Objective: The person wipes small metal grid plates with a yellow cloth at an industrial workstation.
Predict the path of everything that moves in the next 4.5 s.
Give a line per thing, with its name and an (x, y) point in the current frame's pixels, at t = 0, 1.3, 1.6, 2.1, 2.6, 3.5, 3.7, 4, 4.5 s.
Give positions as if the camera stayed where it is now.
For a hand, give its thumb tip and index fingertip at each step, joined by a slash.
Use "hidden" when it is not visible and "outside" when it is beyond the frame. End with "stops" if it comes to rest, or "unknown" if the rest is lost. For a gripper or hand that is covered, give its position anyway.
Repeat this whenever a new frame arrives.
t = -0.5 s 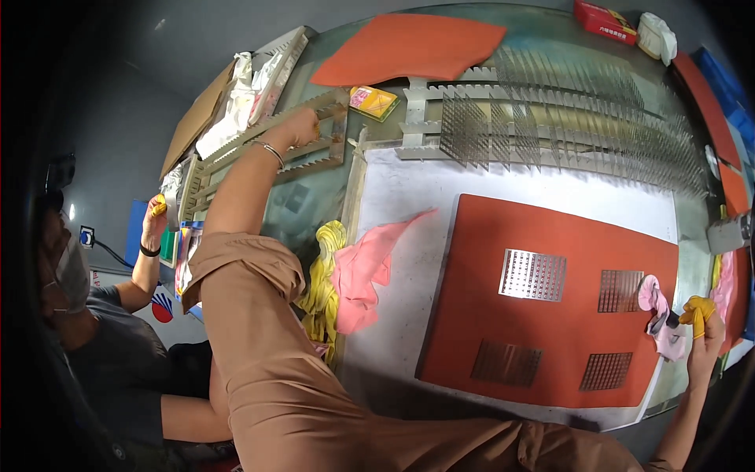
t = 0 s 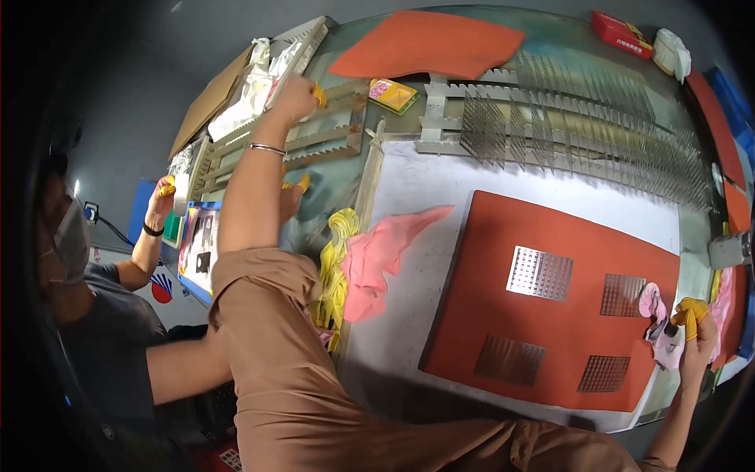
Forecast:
small white scrap: hidden (684, 356) (640, 366) hidden hidden hidden hidden outside hidden
left hand: (316, 101)/(318, 97) (678, 369)/(683, 352) (641, 366)/(647, 356) (473, 448)/(484, 432) (338, 450)/(337, 443) (403, 467)/(401, 465) outside/(407, 471) outside (344, 459)/(345, 455)
right hand: (688, 316)/(684, 308) (684, 365)/(684, 352) (658, 370)/(652, 362) (546, 449)/(534, 441) (348, 460)/(341, 456) (301, 459)/(301, 460) (305, 461)/(304, 463) (301, 459)/(301, 460) (314, 452)/(310, 451)

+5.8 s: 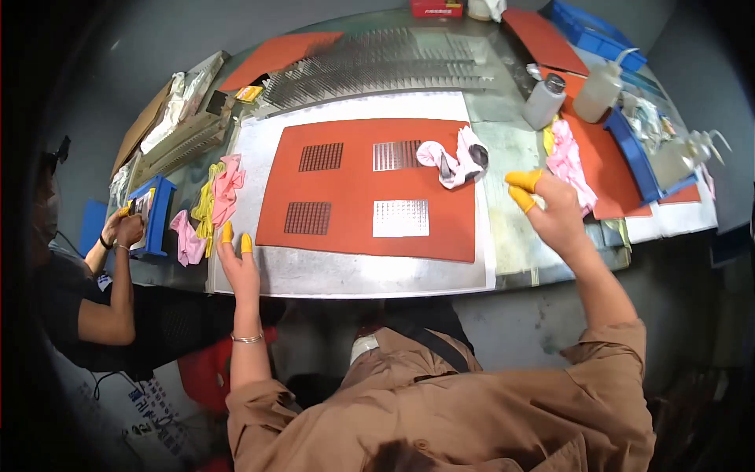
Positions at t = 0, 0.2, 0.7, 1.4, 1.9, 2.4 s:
pink cloth-wrapped round wiping pad: (453, 159) (453, 159) (468, 171) (318, 268) (373, 278) (397, 287)
left hand: (244, 238)/(231, 225) (246, 243)/(238, 233) (253, 246)/(241, 231) (331, 270)/(342, 239) (380, 272)/(401, 255) (419, 310)/(424, 310)
right hand: (516, 193)/(512, 181) (440, 164)/(442, 137) (477, 178)/(472, 179) (329, 267)/(321, 259) (415, 302)/(413, 283) (413, 300)/(410, 256)

